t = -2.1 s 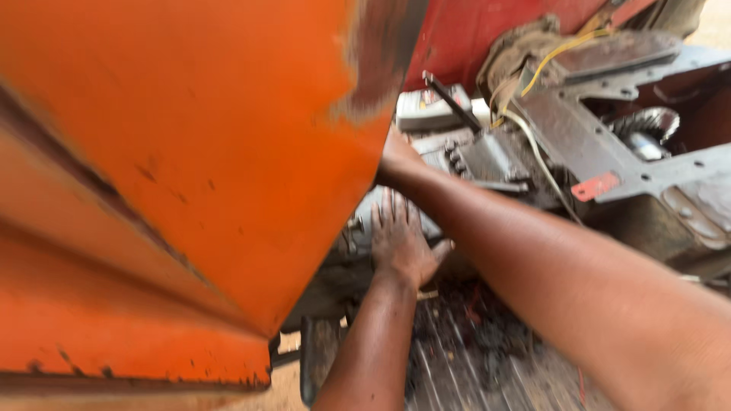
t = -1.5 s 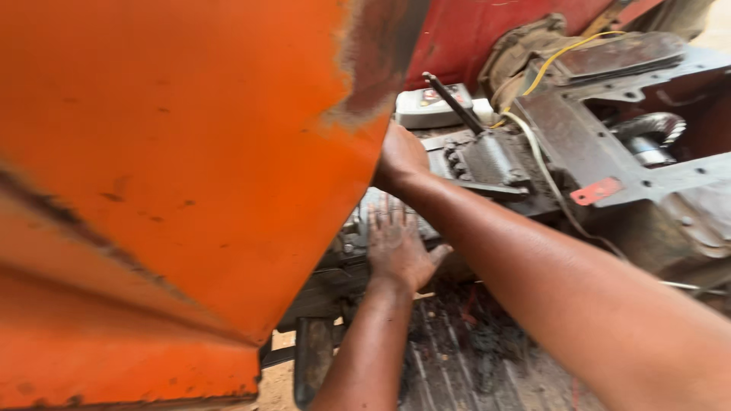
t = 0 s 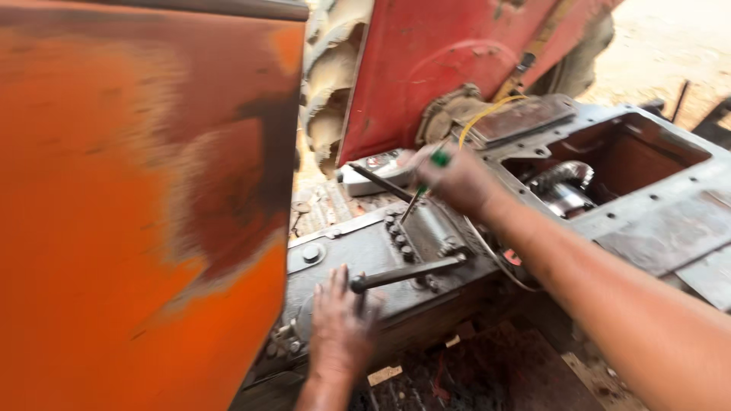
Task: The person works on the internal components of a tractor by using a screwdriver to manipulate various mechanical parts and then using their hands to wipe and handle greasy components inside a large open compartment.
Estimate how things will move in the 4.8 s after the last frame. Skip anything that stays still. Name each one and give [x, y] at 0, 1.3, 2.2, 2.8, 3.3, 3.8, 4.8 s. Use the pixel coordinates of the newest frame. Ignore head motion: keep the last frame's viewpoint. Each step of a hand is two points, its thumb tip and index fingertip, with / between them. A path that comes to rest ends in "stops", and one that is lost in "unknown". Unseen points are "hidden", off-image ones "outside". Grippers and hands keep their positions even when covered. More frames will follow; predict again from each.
green-handled screwdriver: [424, 185] [411, 196] [413, 198] [403, 185] [408, 186] stops
left hand: [383, 295]/[360, 276] [382, 242]/[371, 225] [383, 248]/[367, 225] [381, 239]/[372, 218] stops
right hand: [404, 170]/[403, 185] [407, 186]/[407, 195] [409, 182]/[409, 201] [396, 169]/[402, 172] [408, 161]/[415, 148] [417, 158]/[420, 156] [414, 160]/[413, 165]

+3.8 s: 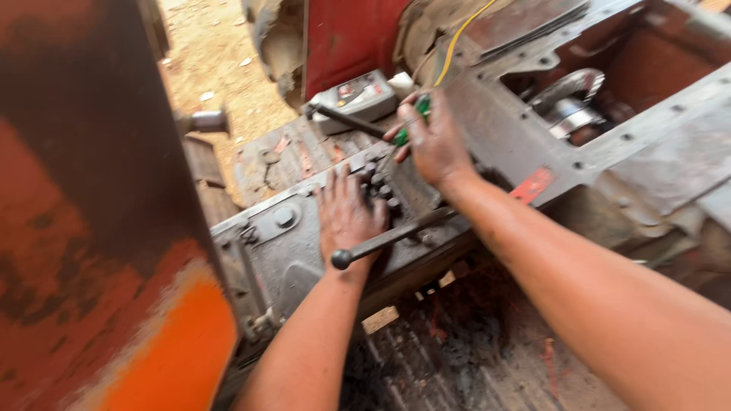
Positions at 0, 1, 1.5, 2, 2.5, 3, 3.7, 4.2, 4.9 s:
green-handled screwdriver: [403, 135] [407, 142] [396, 147] [402, 134] [399, 132] [385, 135] [383, 160] [405, 154] [407, 158]
left hand: [383, 204]/[364, 179] [379, 203]/[359, 181] [375, 205]/[361, 183] [374, 198]/[356, 173] [375, 197]/[357, 173] [374, 198]/[357, 169] [374, 204]/[358, 170] [372, 204]/[359, 178] [366, 200]/[357, 186]
right hand: [409, 106]/[412, 104] [405, 110]/[405, 116] [402, 118]/[403, 125] [409, 98]/[411, 108] [402, 101]/[403, 108] [369, 135]/[378, 130] [371, 149]/[372, 133] [404, 119]/[406, 134] [412, 121]/[407, 135]

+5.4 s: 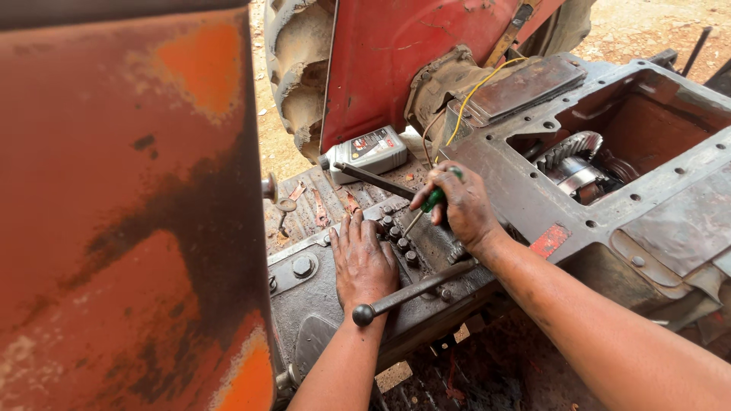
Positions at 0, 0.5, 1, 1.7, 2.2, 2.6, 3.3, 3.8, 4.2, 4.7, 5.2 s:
green-handled screwdriver: [431, 202] [433, 188] [405, 204] [419, 192] [421, 198] [416, 196] [386, 197] [446, 210] [433, 213] [419, 217] [415, 226]
left hand: [380, 243]/[372, 227] [383, 240]/[366, 217] [384, 245]/[370, 226] [383, 245]/[368, 225] [386, 243]/[370, 227] [383, 245]/[369, 224] [380, 261]/[374, 226] [395, 273]/[385, 249] stops
right hand: [434, 169]/[428, 184] [449, 155]/[437, 172] [411, 179]/[405, 190] [420, 165]/[411, 178] [418, 170]/[415, 182] [415, 164]/[412, 180] [362, 204]/[379, 206] [456, 173]/[451, 191] [434, 183]/[432, 195] [413, 196]/[413, 209] [412, 194]/[410, 210]

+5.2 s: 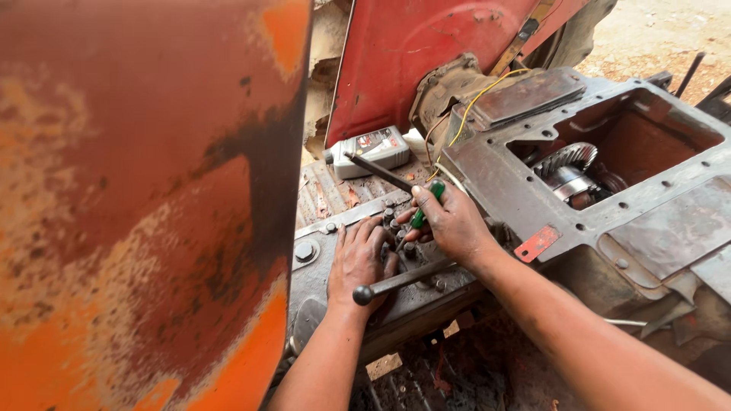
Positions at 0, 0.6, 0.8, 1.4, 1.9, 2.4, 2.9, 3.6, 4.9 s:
green-handled screwdriver: [419, 216] [424, 204] [421, 205] [413, 200] [429, 204] [426, 208] [436, 206] [425, 200] [416, 203]
right hand: [418, 185]/[415, 201] [424, 163]/[422, 179] [409, 174]/[414, 191] [394, 180]/[406, 192] [440, 172]/[431, 187] [414, 187]/[413, 195] [438, 169]/[431, 186] [423, 175]/[420, 187] [411, 182]/[412, 195]

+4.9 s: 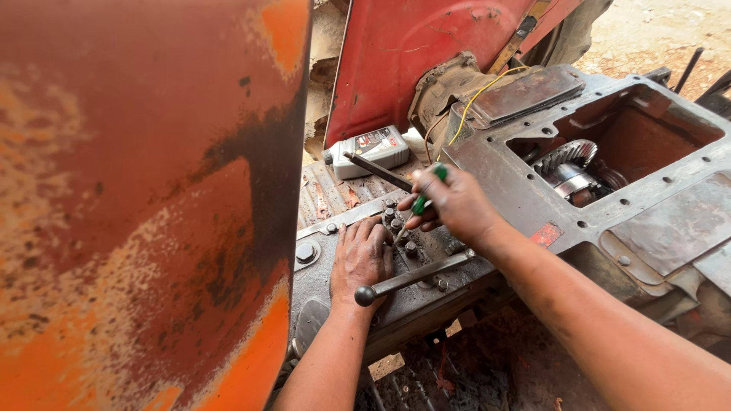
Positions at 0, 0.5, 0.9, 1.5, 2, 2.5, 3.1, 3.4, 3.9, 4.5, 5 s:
green-handled screwdriver: [419, 204] [438, 207] [433, 203] [426, 209] [390, 196] [395, 197] [411, 225] [417, 227] [401, 202] [430, 168] [425, 189]
left hand: [388, 247]/[387, 234] [392, 249]/[389, 230] [391, 249]/[388, 233] [386, 244]/[379, 216] [373, 243]/[359, 211] [373, 241]/[361, 214] [373, 237]/[359, 212] [371, 240]/[359, 214] [370, 240]/[358, 215] [386, 240]/[374, 218] [393, 244]/[380, 222]
right hand: [414, 183]/[415, 196] [421, 199]/[435, 218] [422, 186]/[430, 208] [414, 182]/[411, 193] [371, 203]/[378, 198] [376, 195]/[396, 207] [387, 222]/[405, 234] [394, 220]/[404, 233] [392, 199]/[398, 210] [430, 142]/[423, 151] [428, 170]/[419, 171]

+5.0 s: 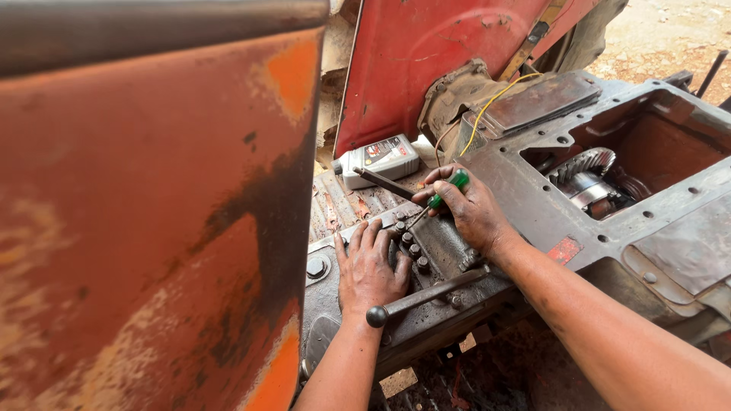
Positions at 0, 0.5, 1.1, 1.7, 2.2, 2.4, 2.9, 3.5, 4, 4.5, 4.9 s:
green-handled screwdriver: [436, 200] [424, 208] [432, 199] [440, 204] [445, 202] [441, 205] [441, 201] [440, 213] stops
left hand: [403, 256]/[390, 234] [404, 256]/[391, 234] [403, 255]/[391, 233] [405, 255]/[393, 234] [406, 253]/[394, 231] [405, 254]/[387, 228] [406, 246]/[385, 221] [406, 246]/[387, 224] [405, 242]/[389, 216] [407, 253]/[385, 227] [409, 253]/[385, 231]
right hand: [440, 181]/[430, 181] [431, 185]/[426, 192] [430, 187]/[430, 201] [436, 191]/[435, 203] [439, 192]/[437, 207] [444, 188]/[436, 203] [437, 186]/[438, 203] [437, 185]/[435, 208] stops

